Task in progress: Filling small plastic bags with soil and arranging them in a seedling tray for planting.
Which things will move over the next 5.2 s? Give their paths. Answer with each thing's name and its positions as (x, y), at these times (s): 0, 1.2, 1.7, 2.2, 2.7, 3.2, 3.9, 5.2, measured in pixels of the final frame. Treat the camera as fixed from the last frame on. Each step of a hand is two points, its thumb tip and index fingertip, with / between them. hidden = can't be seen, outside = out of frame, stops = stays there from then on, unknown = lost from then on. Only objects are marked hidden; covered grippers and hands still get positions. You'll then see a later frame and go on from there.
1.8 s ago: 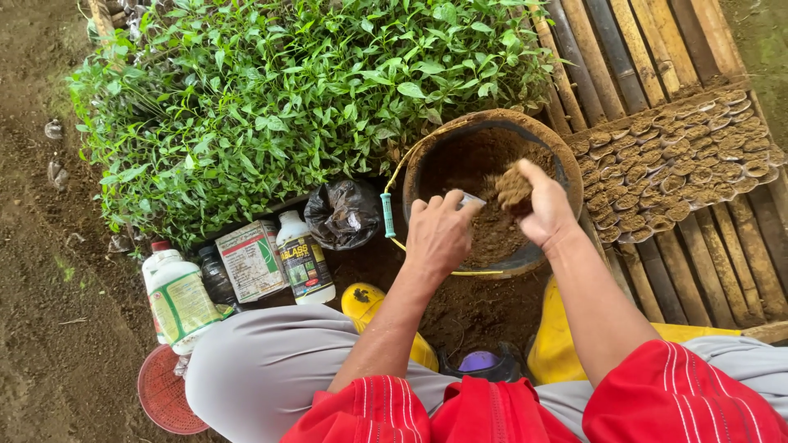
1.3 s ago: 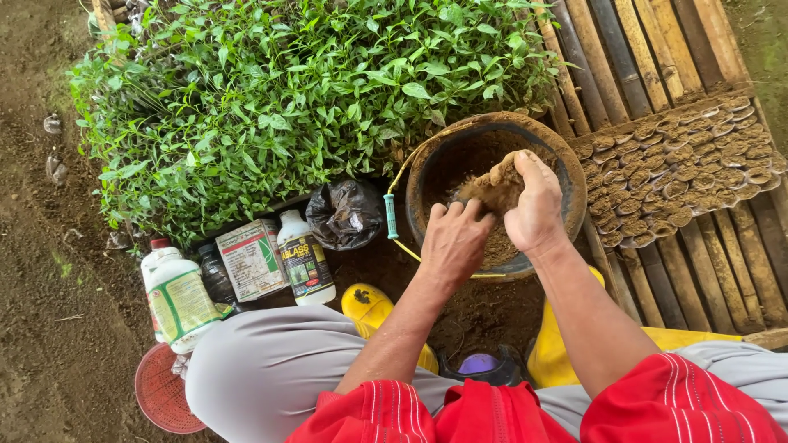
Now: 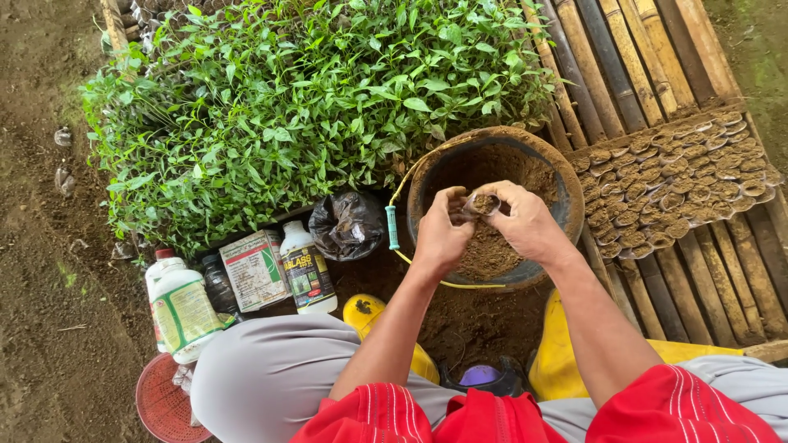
small clear plastic seedling bag: (481, 204) (471, 210) (485, 218) (479, 222) (473, 209) (482, 212) stops
left hand: (474, 219)/(463, 191) (486, 225)/(481, 198) (499, 240)/(500, 211) (503, 246)/(502, 229) (493, 229)/(492, 202) (496, 230)/(494, 201) (499, 230)/(496, 200) (491, 234)/(492, 206)
right hand: (479, 214)/(473, 202) (463, 257)/(474, 240) (556, 148)/(539, 167) (519, 163)/(495, 196) (510, 176)/(471, 197) (517, 175)/(489, 204) (518, 209)/(496, 206) (519, 224)/(492, 222)

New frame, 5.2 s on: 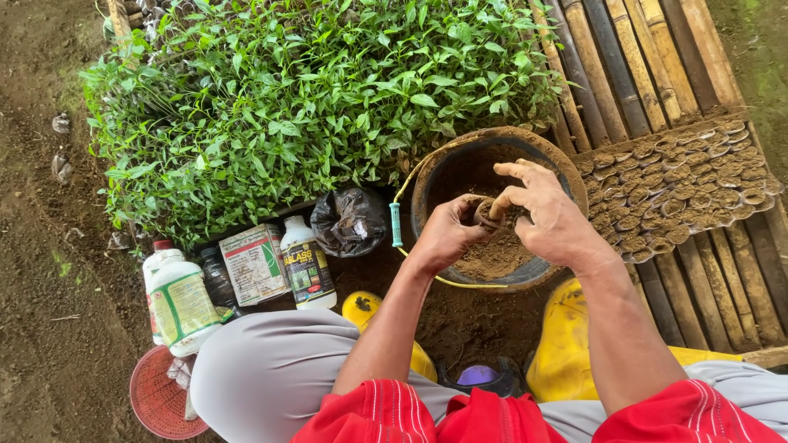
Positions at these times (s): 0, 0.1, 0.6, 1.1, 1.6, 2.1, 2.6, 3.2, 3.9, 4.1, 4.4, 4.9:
small clear plastic seedling bag: (489, 214) (489, 215) (491, 216) (489, 208) (488, 204) (484, 213) (676, 198) (621, 268) (615, 269) hidden hidden hidden
left hand: (495, 232)/(497, 204) (494, 235)/(499, 204) (495, 238)/(497, 207) (497, 226)/(496, 194) (498, 224)/(493, 183) (488, 232)/(483, 176) (505, 219)/(486, 170) (510, 223)/(495, 180) (499, 211)/(495, 198) (498, 222)/(501, 223) (429, 177)/(432, 172) (426, 202)/(426, 192)
right hand: (523, 223)/(497, 220) (525, 222)/(497, 223) (530, 209)/(504, 225) (530, 202)/(487, 200) (521, 209)/(493, 179) (487, 226)/(484, 199) (645, 210)/(657, 203) (611, 271)/(621, 287) (641, 267)/(639, 270) (673, 201)/(679, 188) (533, 196)/(523, 191) (471, 227)/(472, 220)

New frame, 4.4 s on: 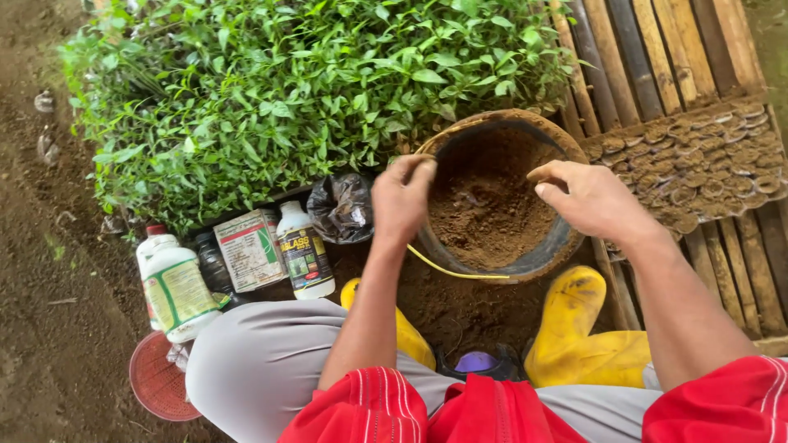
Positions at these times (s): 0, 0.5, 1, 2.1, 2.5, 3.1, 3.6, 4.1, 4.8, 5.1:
small clear plastic seedling bag: hidden (466, 206) (483, 199) (490, 191) (487, 190) (488, 188) (488, 185) (492, 185) (464, 191) (459, 191)
left hand: (431, 165)/(435, 159) (427, 190)/(428, 179) (482, 206)/(480, 201) (484, 201)/(482, 184) (484, 197)/(483, 190) (484, 202)/(479, 191) (485, 191)/(485, 187) (484, 190)/(484, 179) (467, 206)/(459, 191) (463, 206)/(453, 189)
right hand: (541, 187)/(530, 181) (474, 215)/(476, 207) (490, 206)/(487, 204) (498, 195)/(497, 190) (489, 197)/(487, 190) (487, 194)/(492, 187) (492, 189)/(498, 184) (499, 185)/(501, 179) (504, 163)/(524, 149) (460, 161)/(482, 148)

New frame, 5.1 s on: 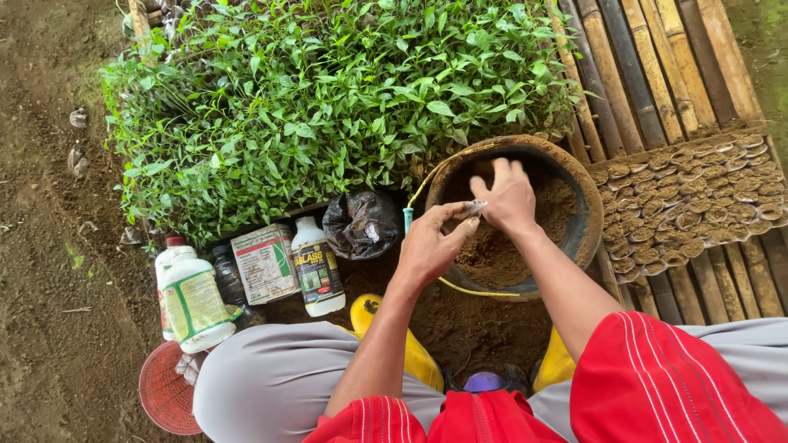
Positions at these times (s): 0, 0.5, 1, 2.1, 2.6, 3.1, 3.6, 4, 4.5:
small clear plastic seedling bag: (474, 208) (472, 206) (484, 216) (481, 212) (481, 214) (477, 218) (494, 205) (478, 211) (468, 202)
left hand: (478, 222)/(468, 206) (471, 225)/(466, 206) (480, 237)/(485, 224) (475, 237)/(486, 220) (469, 241)/(479, 226) (469, 242)/(473, 231) (470, 226)/(474, 196) (494, 228)/(485, 198) (483, 218)/(475, 195)
right hand: (473, 181)/(493, 169) (466, 223)/(477, 224) (535, 159)/(512, 174) (499, 234)/(500, 217) (514, 216)/(487, 204) (510, 218)/(478, 215) (496, 218)/(489, 203) (486, 225)/(481, 202) (475, 262)/(477, 240)

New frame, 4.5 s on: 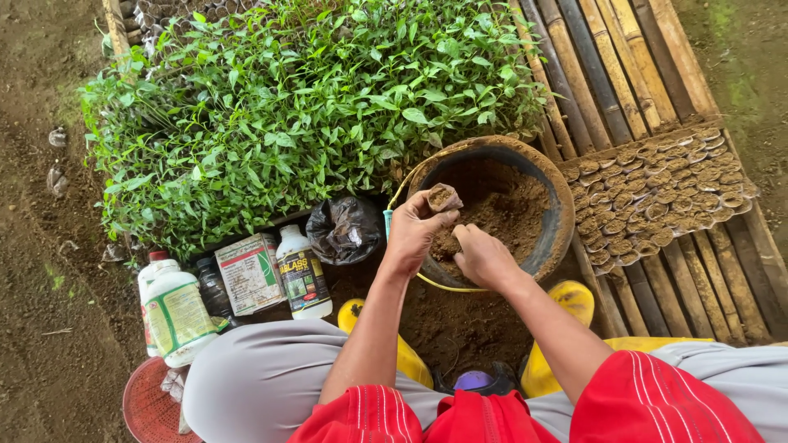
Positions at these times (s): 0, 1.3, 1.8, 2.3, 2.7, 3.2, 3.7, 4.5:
small clear plastic seedling bag: (443, 199) (470, 225) (459, 201) (466, 206) (491, 198) outside (751, 224) (754, 206)
left hand: (458, 213)/(450, 192) (493, 243)/(493, 216) (475, 222)/(466, 198) (467, 228)/(453, 180) (461, 233)/(449, 182) (496, 250)/(491, 218) stops
right hand: (456, 259)/(458, 238) (503, 163)/(498, 206) (490, 179)/(456, 185) (471, 222)/(455, 182) (484, 213)/(490, 195) outside (754, 231)/(756, 238) (739, 234)/(761, 225)

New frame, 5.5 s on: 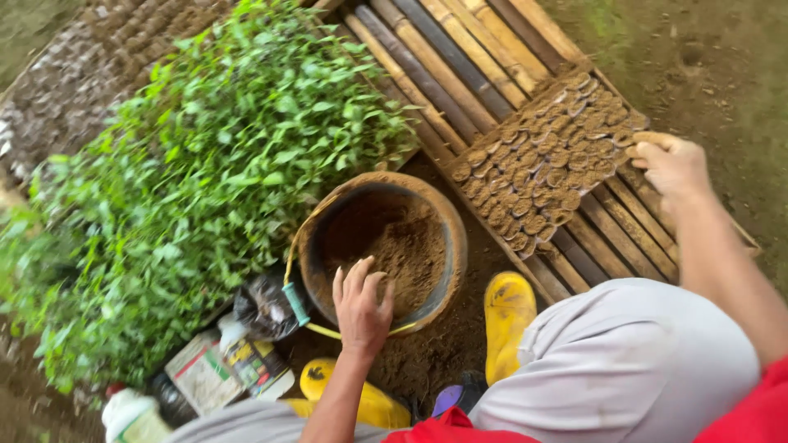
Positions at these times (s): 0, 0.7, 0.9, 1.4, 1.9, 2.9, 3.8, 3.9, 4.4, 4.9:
small clear plastic seedling bag: hidden hidden hidden hidden (292, 288) (347, 272) (359, 247) stops
left hand: (391, 283)/(384, 278) (344, 283)/(336, 303) (332, 286)/(332, 282) (270, 297)/(269, 312) (282, 290)/(294, 284) (337, 276)/(335, 267) (353, 259)/(344, 243) (353, 261)/(348, 248) (342, 256)/(341, 253) (349, 254)/(351, 249)
right hand: (639, 148)/(633, 138) (436, 273)/(436, 255) (433, 261)/(429, 236) (433, 233)/(429, 209) (396, 255)/(396, 230) (349, 260)/(357, 260) (371, 241)/(374, 239) (367, 243)/(373, 241) (361, 240)/(362, 251) (363, 243)/(363, 248)

